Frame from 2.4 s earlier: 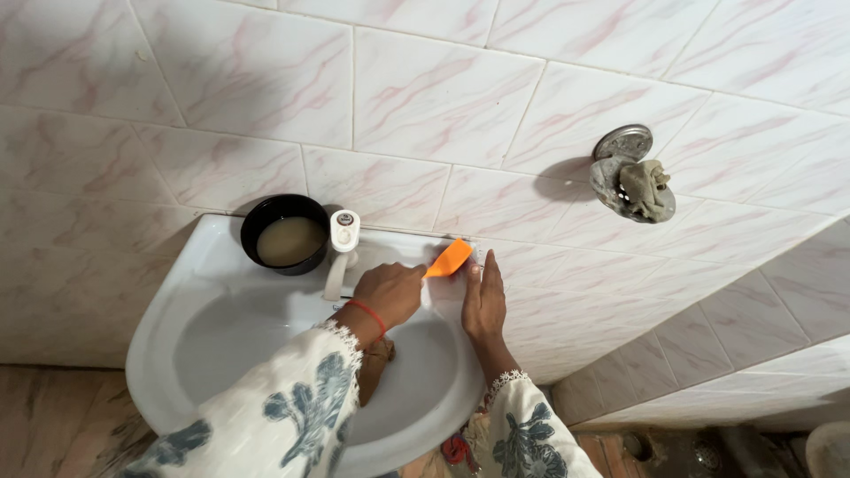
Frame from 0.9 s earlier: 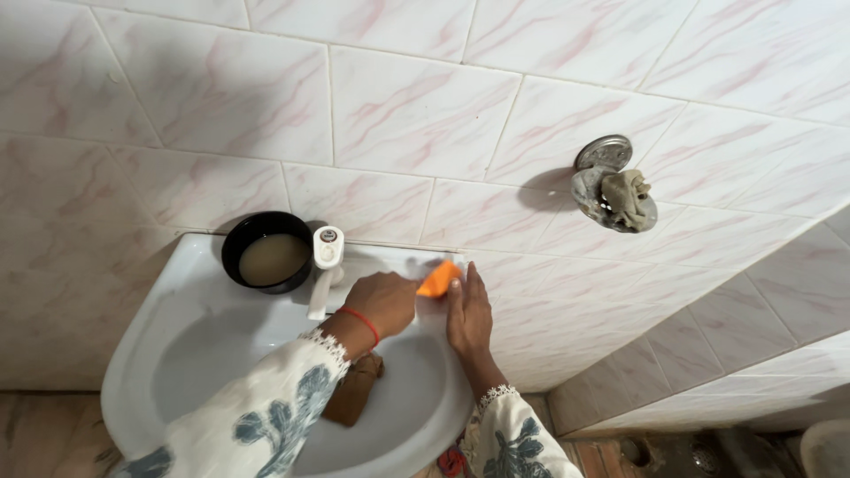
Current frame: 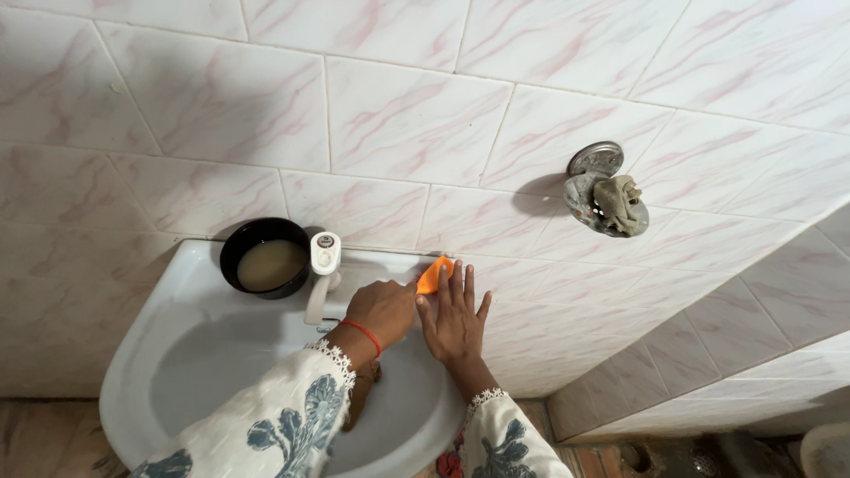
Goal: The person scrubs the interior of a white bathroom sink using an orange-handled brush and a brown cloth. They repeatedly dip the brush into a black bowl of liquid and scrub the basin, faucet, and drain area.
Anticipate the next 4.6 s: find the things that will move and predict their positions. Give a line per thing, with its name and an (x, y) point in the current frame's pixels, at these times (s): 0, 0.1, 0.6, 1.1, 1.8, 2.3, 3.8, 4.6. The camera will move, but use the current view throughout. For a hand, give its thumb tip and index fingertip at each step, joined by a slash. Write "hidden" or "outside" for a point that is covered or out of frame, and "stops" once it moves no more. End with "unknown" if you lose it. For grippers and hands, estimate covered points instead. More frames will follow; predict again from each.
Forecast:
orange brush with red bristles: (430, 278) (429, 284) (434, 281) (461, 282) (464, 291) (457, 295) (455, 297) (426, 282)
left hand: (408, 304)/(406, 301) (403, 309)/(407, 302) (414, 319)/(411, 307) (360, 285)/(365, 234) (340, 263)/(343, 222) (340, 270)/(342, 224) (343, 287)/(341, 230) (339, 283)/(339, 231)
right hand: (420, 299)/(448, 266) (425, 297)/(451, 265) (457, 291)/(440, 304) (491, 289)/(487, 289) (501, 294)/(500, 299) (494, 300)/(494, 303) (486, 301)/(490, 301) (452, 295)/(458, 297)

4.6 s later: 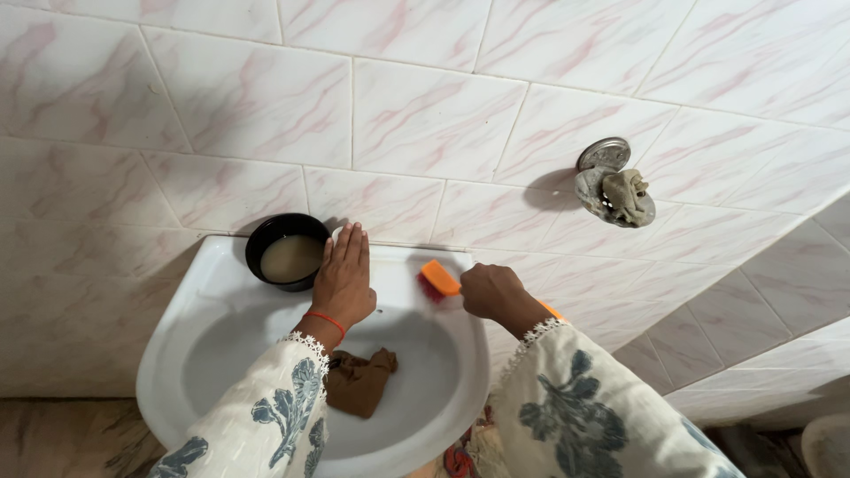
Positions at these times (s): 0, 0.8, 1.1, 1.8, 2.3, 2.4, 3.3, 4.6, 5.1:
orange brush with red bristles: (445, 281) (425, 272) (378, 275) (438, 267) (450, 290) (460, 276) (390, 262) (470, 300) (466, 302)
left hand: (362, 286)/(360, 235) (352, 279)/(361, 233) (351, 283)/(356, 234) (350, 280)/(356, 232) (352, 278)/(359, 232) (356, 277)/(361, 231) (359, 286)/(362, 237) (384, 283)/(395, 238) (404, 262)/(384, 210)
right hand: (470, 293)/(477, 295) (453, 281)/(453, 281) (403, 291)/(406, 293) (463, 278)/(466, 282) (478, 298)/(489, 299) (481, 285)/(491, 287) (420, 273)/(422, 277) (504, 307)/(505, 305) (497, 311)/(499, 314)

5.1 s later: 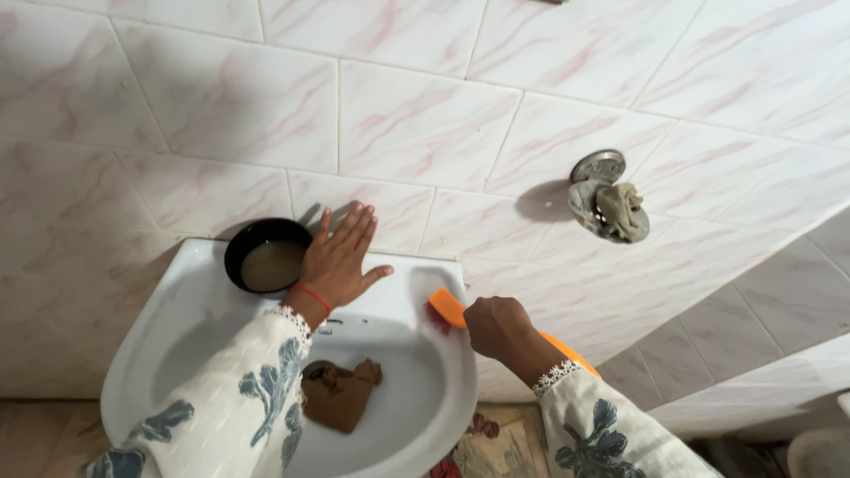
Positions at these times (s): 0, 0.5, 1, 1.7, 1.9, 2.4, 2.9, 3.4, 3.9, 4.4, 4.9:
orange brush with red bristles: (453, 312) (470, 329) (475, 335) (478, 368) (408, 396) (387, 402) (325, 426) (338, 419) (355, 409) (340, 420) (309, 431)
left hand: (392, 269)/(373, 215) (394, 271)/(379, 218) (397, 271)/(384, 219) (360, 324)/(351, 272) (333, 338)/(327, 290) (334, 333)/(319, 280) (337, 325)/(320, 272) (334, 322)/(316, 268) (355, 327)/(343, 273) (354, 349)/(363, 301) (341, 356)/(360, 312)
right hand: (484, 322)/(485, 325) (497, 333)/(507, 325) (504, 342)/(514, 340) (498, 365)/(514, 359) (433, 388)/(450, 379) (412, 392)/(423, 382) (351, 427)/(357, 405) (365, 413)/(385, 399) (379, 405)/(395, 396) (367, 417)/(387, 410) (341, 435)/(362, 427)

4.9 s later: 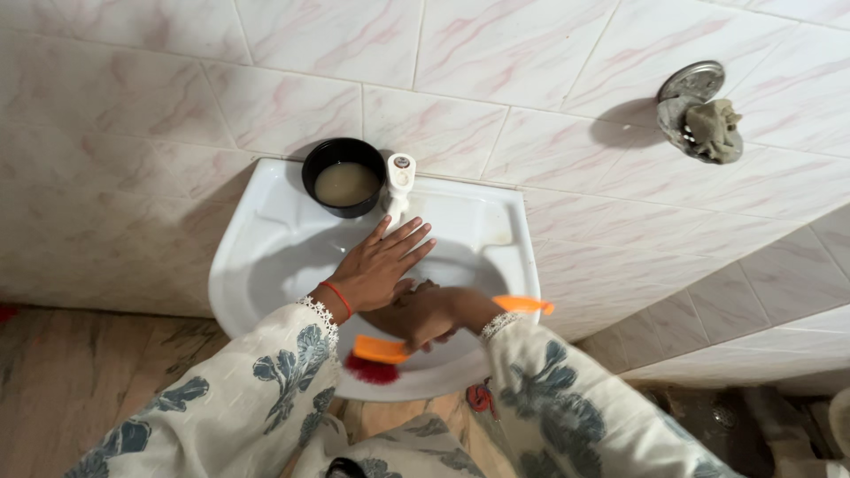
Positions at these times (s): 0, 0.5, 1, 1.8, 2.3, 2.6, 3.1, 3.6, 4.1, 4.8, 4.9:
orange brush with red bristles: (388, 351) (358, 344) (362, 335) (364, 342) (383, 348) (415, 352) (410, 360) (415, 357) (419, 347) (366, 333) (334, 319)
left hand: (413, 284)/(433, 242) (388, 278)/(406, 235) (369, 271)/(382, 228) (367, 269)/(377, 226) (360, 266)/(370, 222) (375, 265)/(385, 219) (389, 272)/(409, 229) (411, 271)/(435, 228) (351, 240)/(362, 195) (351, 236)/(357, 192) (347, 232)/(351, 188)
right hand: (418, 356)/(437, 350) (391, 349)/(413, 345) (395, 332)/(413, 326) (392, 343)/(406, 329) (396, 346)/(408, 331) (415, 351)/(430, 340) (426, 358)/(450, 345) (431, 362)/(451, 354) (435, 350)/(452, 340) (390, 333)/(408, 326) (357, 321)/(379, 310)

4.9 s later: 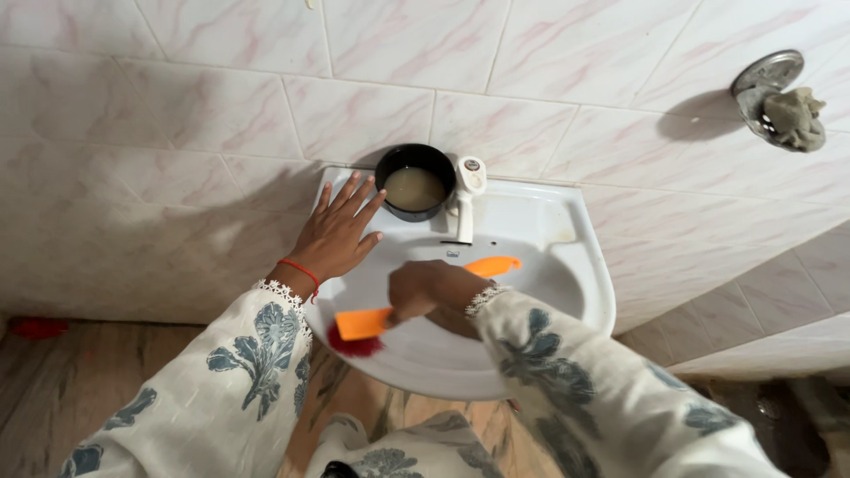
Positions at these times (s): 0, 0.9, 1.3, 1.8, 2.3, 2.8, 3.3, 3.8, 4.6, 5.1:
orange brush with red bristles: (371, 323) (343, 290) (379, 294) (443, 227) (423, 299) (417, 310) (376, 211) (344, 203) (358, 229) (351, 207)
black bowl: (414, 182) (414, 182) (414, 182) (374, 232) (381, 291) stops
left hand: (380, 236)/(382, 191) (358, 222)/(352, 179) (360, 228)/(372, 189) (359, 261)/(356, 254) (367, 292)/(370, 290) (356, 262)/(367, 244) (346, 197)/(336, 160) (331, 204)/(333, 166) (373, 198)/(380, 171) (349, 190)/(354, 169)
right hand: (393, 325)/(414, 313) (360, 301)/(381, 292) (397, 302)/(417, 290) (462, 248)/(475, 244) (458, 297)/(455, 295) (453, 316)/(454, 316) (393, 253)/(398, 245) (350, 244)/(354, 241) (373, 232)/(371, 234) (375, 204)/(375, 206)

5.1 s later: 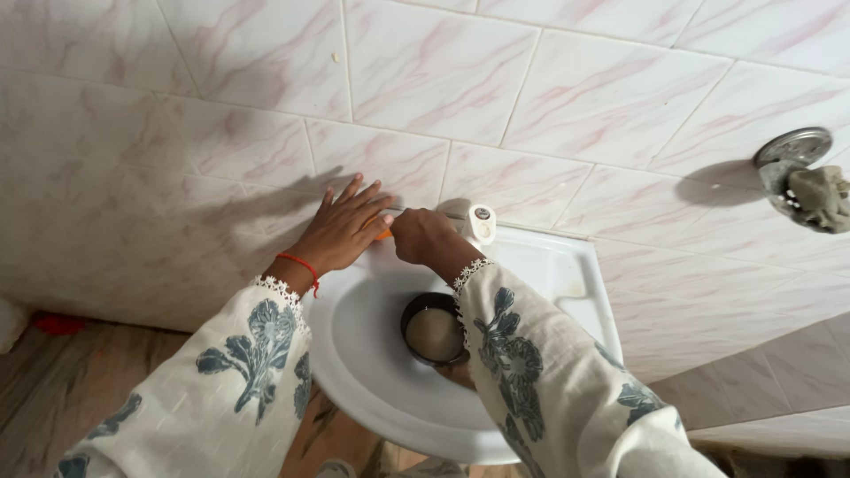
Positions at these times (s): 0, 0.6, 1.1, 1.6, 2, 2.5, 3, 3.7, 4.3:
orange brush with red bristles: (384, 235) (352, 260) (339, 316) (348, 285) (393, 223) (390, 223) (336, 302) (351, 295) (347, 303)
left hand: (386, 219)/(392, 199) (368, 213)/(371, 189) (380, 214)/(382, 191) (386, 209)/(387, 186) (368, 217)/(369, 192) (359, 224)/(358, 199) (382, 221)/(383, 195) (409, 256)/(410, 230) (403, 250)/(404, 228)
right hand: (408, 235)/(407, 236) (391, 260)/(391, 258) (396, 311)/(378, 298) (402, 301)/(391, 292) (419, 232)/(426, 234) (416, 232)/(421, 238) (396, 322)/(376, 305) (397, 319)/(383, 301) (398, 324)/(382, 308)

